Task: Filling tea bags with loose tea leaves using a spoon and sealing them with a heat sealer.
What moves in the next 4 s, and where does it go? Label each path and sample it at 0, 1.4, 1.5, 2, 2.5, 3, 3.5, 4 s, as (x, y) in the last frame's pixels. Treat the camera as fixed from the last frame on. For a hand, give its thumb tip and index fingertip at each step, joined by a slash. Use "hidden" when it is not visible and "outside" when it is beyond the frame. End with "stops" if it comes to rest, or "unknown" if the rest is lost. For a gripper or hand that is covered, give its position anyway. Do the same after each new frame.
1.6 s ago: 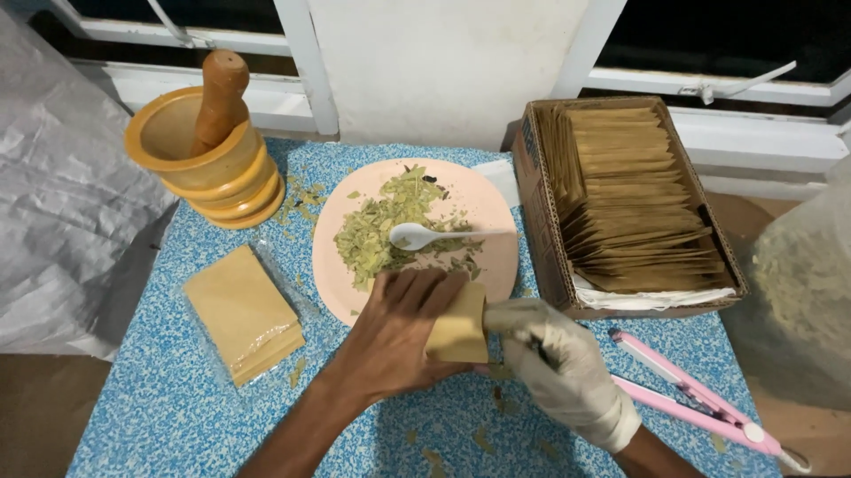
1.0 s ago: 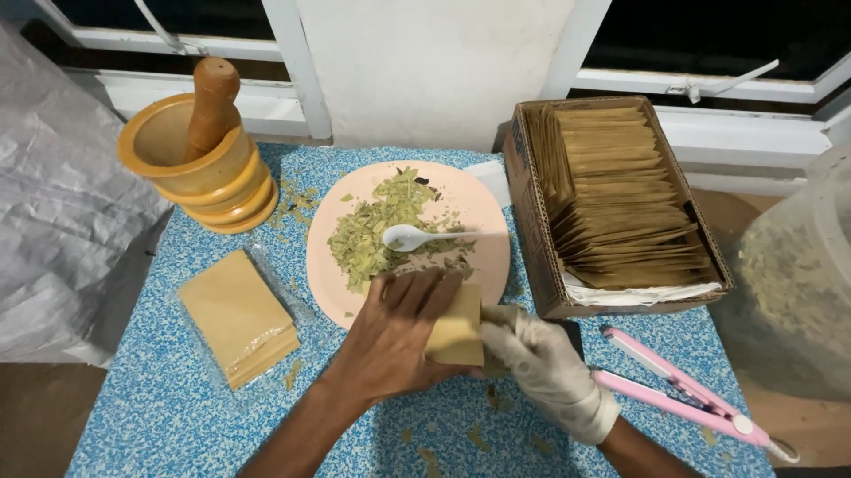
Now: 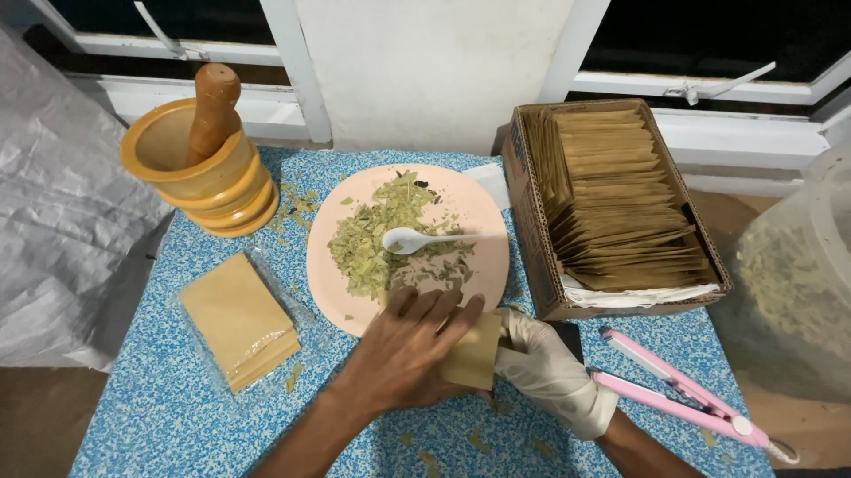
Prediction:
brown paper tea bag: (469, 352) (463, 345) (461, 342) (457, 335) (463, 333) (454, 342) stops
left hand: (480, 398)/(477, 300) (476, 390)/(469, 293) (477, 383)/(465, 292) (478, 379)/(461, 279) (490, 384)/(464, 269) (443, 307)/(436, 316) (437, 301)/(429, 309) (428, 293)/(421, 306)
right hand: (475, 350)/(465, 326) (477, 350)/(471, 341) (476, 348)/(460, 336) (479, 346)/(455, 322) (483, 332)/(474, 325) (474, 340)/(452, 321) stops

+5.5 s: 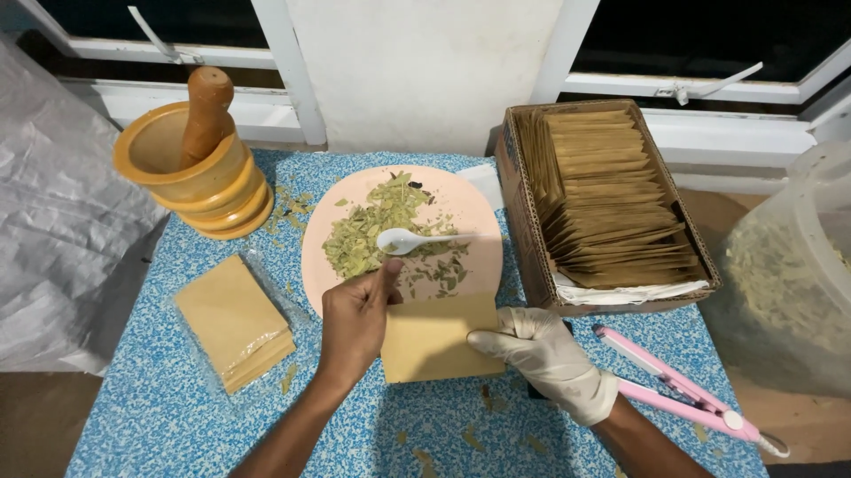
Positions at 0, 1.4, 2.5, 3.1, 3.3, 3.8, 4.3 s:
brown paper tea bag: (443, 339) (464, 334) stops
left hand: (395, 266)/(381, 319) (486, 387)/(468, 279) (486, 387)/(462, 274) (487, 392)/(463, 273) (484, 387)/(460, 274) (483, 374)/(465, 277) (485, 374)/(469, 282)
right hand: (471, 339)/(472, 343) (474, 334)/(463, 316) (470, 353)/(459, 336) (474, 340)/(469, 339) (471, 344)/(485, 362) (471, 351)/(480, 362) (475, 333)/(465, 336)

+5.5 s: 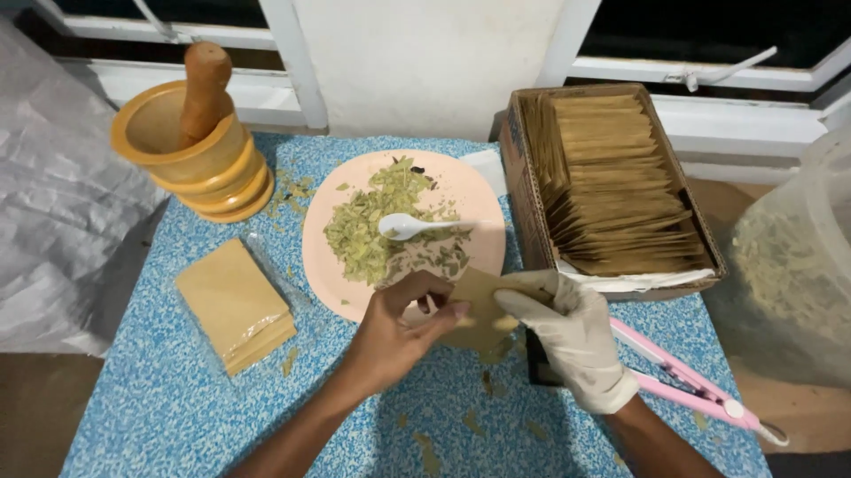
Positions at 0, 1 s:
right hand: (495, 299)/(494, 281) (524, 303)/(513, 290)

